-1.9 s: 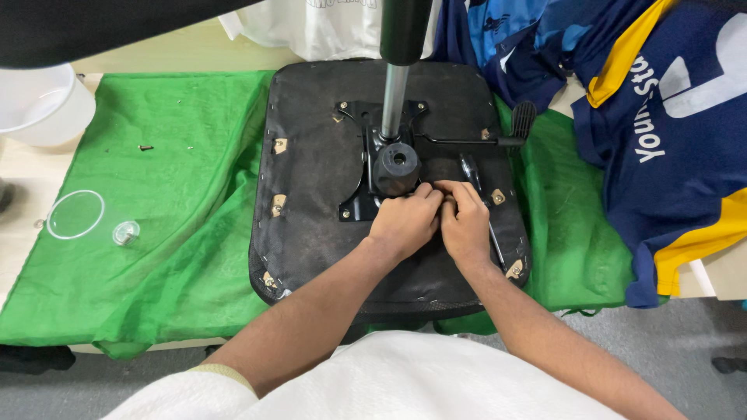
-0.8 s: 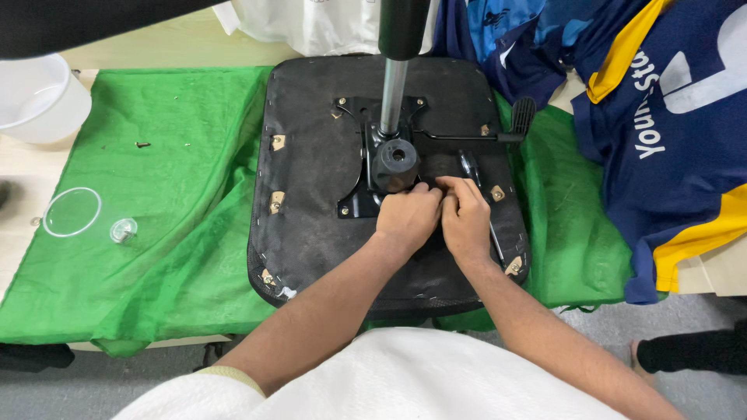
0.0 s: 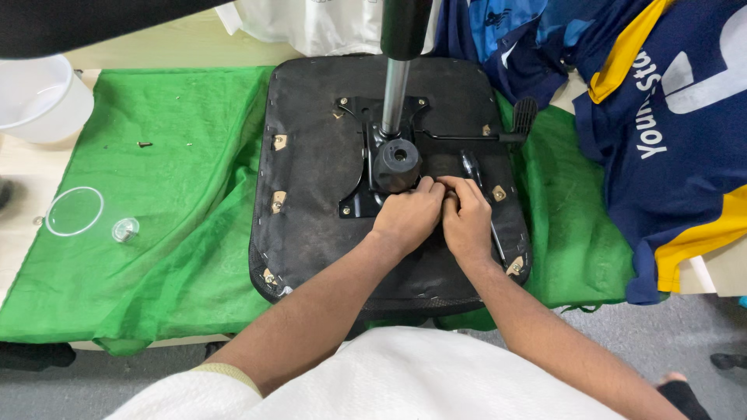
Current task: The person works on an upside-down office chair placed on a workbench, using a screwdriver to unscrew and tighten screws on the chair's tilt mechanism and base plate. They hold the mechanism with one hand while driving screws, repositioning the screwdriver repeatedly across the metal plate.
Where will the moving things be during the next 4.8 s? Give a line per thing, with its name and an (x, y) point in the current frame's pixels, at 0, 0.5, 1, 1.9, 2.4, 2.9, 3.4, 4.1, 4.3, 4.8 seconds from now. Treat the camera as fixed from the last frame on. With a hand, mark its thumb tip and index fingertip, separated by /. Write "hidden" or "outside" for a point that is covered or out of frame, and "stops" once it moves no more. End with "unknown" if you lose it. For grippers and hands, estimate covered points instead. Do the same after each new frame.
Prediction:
left hand: (431, 205)/(432, 194) (431, 202)/(430, 195) (443, 202)/(430, 200) (441, 204)/(435, 196) (442, 198)/(429, 211) (444, 203)/(436, 194) (446, 198)/(435, 197) (432, 207)/(431, 191) (435, 208)/(430, 190) (439, 208)/(440, 191)

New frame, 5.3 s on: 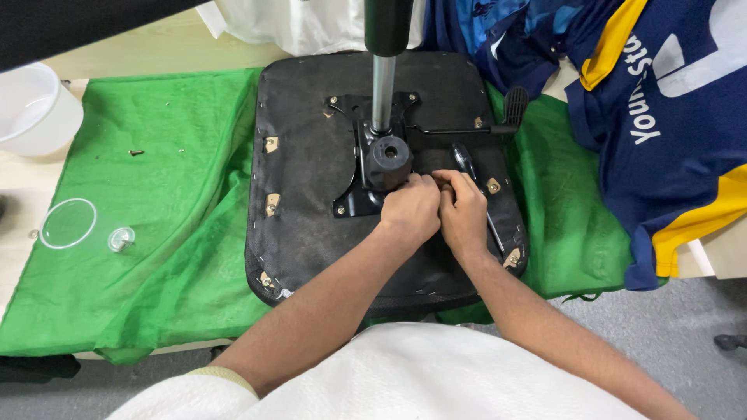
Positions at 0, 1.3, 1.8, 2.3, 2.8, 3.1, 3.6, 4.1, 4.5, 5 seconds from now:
right hand: (446, 186)/(437, 173) (428, 205)/(434, 202) (427, 205)/(434, 197) (429, 205)/(430, 194) (426, 203)/(434, 192) (430, 205)/(430, 200) (425, 206)/(436, 193) (429, 204)/(422, 197) (425, 203)/(433, 197) (431, 207)/(429, 195)

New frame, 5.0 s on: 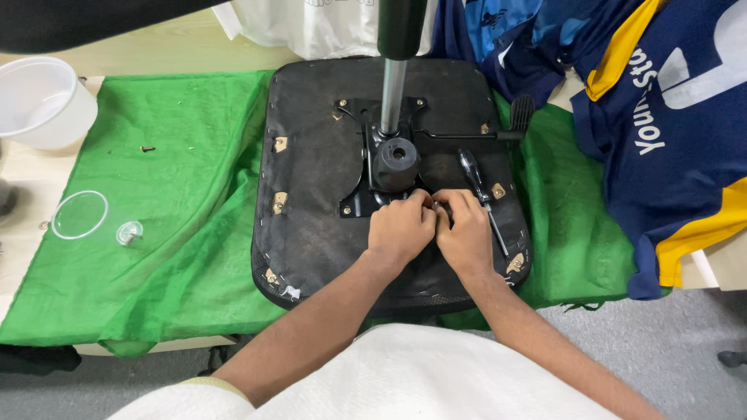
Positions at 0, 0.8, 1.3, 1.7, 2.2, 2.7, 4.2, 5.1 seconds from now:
left hand: (427, 210)/(426, 206) (441, 201)/(426, 203) (435, 199)/(425, 202) (438, 198)/(422, 199) (431, 193)/(428, 198) (431, 196)/(429, 203) (428, 210)/(428, 199) (425, 209)/(426, 196)
right hand: (440, 209)/(438, 198) (442, 220)/(449, 203) (439, 218)/(451, 204) (443, 211)/(452, 205) (444, 209)/(446, 198) (439, 205)/(440, 197) (435, 205)/(445, 195) (435, 204)/(441, 199)

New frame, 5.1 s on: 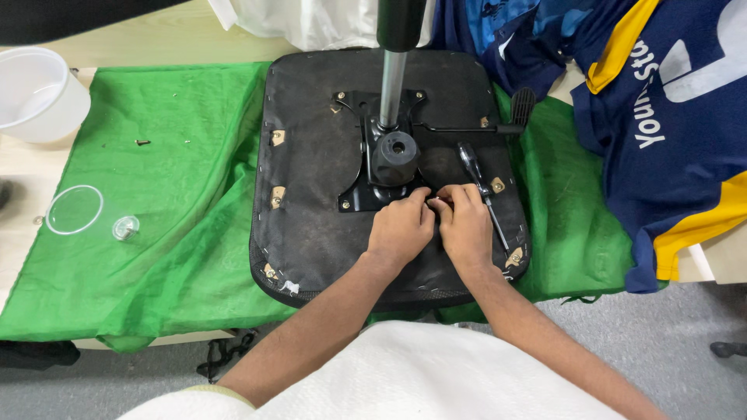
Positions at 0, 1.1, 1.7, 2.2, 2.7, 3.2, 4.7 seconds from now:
left hand: (425, 205)/(426, 192) (425, 204)/(425, 190) (443, 205)/(434, 196) (445, 198)/(434, 206) (439, 214)/(447, 191) (441, 199)/(438, 193) (440, 204)/(445, 190)
right hand: (435, 200)/(441, 195) (444, 203)/(434, 194) (467, 196)/(464, 186) stops

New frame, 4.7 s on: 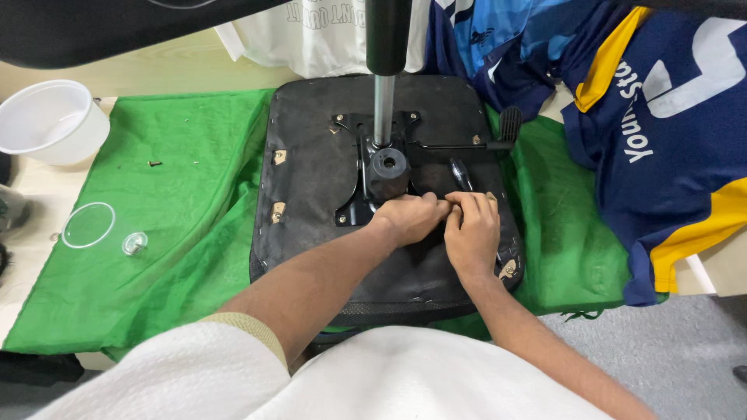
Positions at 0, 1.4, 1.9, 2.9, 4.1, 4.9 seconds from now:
left hand: (432, 217)/(437, 204) (430, 203)/(419, 199) (422, 203)/(418, 205) (419, 217)/(419, 205) (420, 218)/(417, 207) (357, 212)/(358, 200)
right hand: (454, 206)/(450, 198) (435, 219)/(435, 202) (434, 215)/(432, 207) (427, 210)/(434, 207) (432, 214)/(432, 207) (435, 206)/(476, 168)

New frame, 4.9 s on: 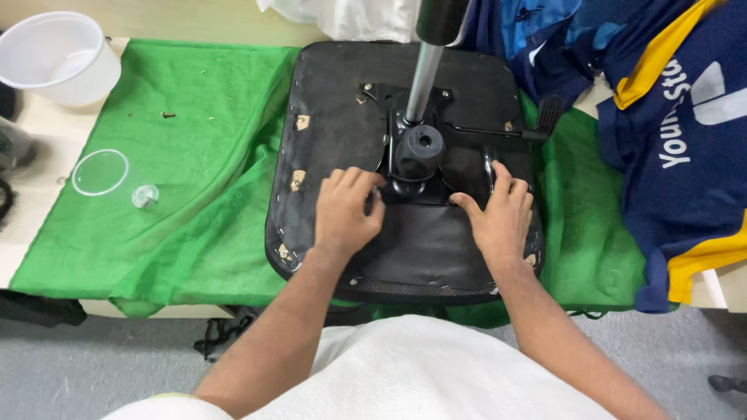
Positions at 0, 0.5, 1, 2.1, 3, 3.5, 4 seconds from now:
black-handled screwdriver: (490, 177) (464, 160) (389, 141) (379, 150) (364, 140) (364, 135) (368, 131)
left hand: (375, 197)/(378, 185) (359, 202)/(358, 197) (373, 211)/(355, 202) (361, 201)/(355, 198) stops
right hand: (452, 197)/(500, 161) (469, 155)/(472, 139) (367, 133)/(371, 123) (360, 148)/(384, 115) (355, 146)/(355, 112) (347, 145)/(349, 111) (351, 140)/(352, 109)

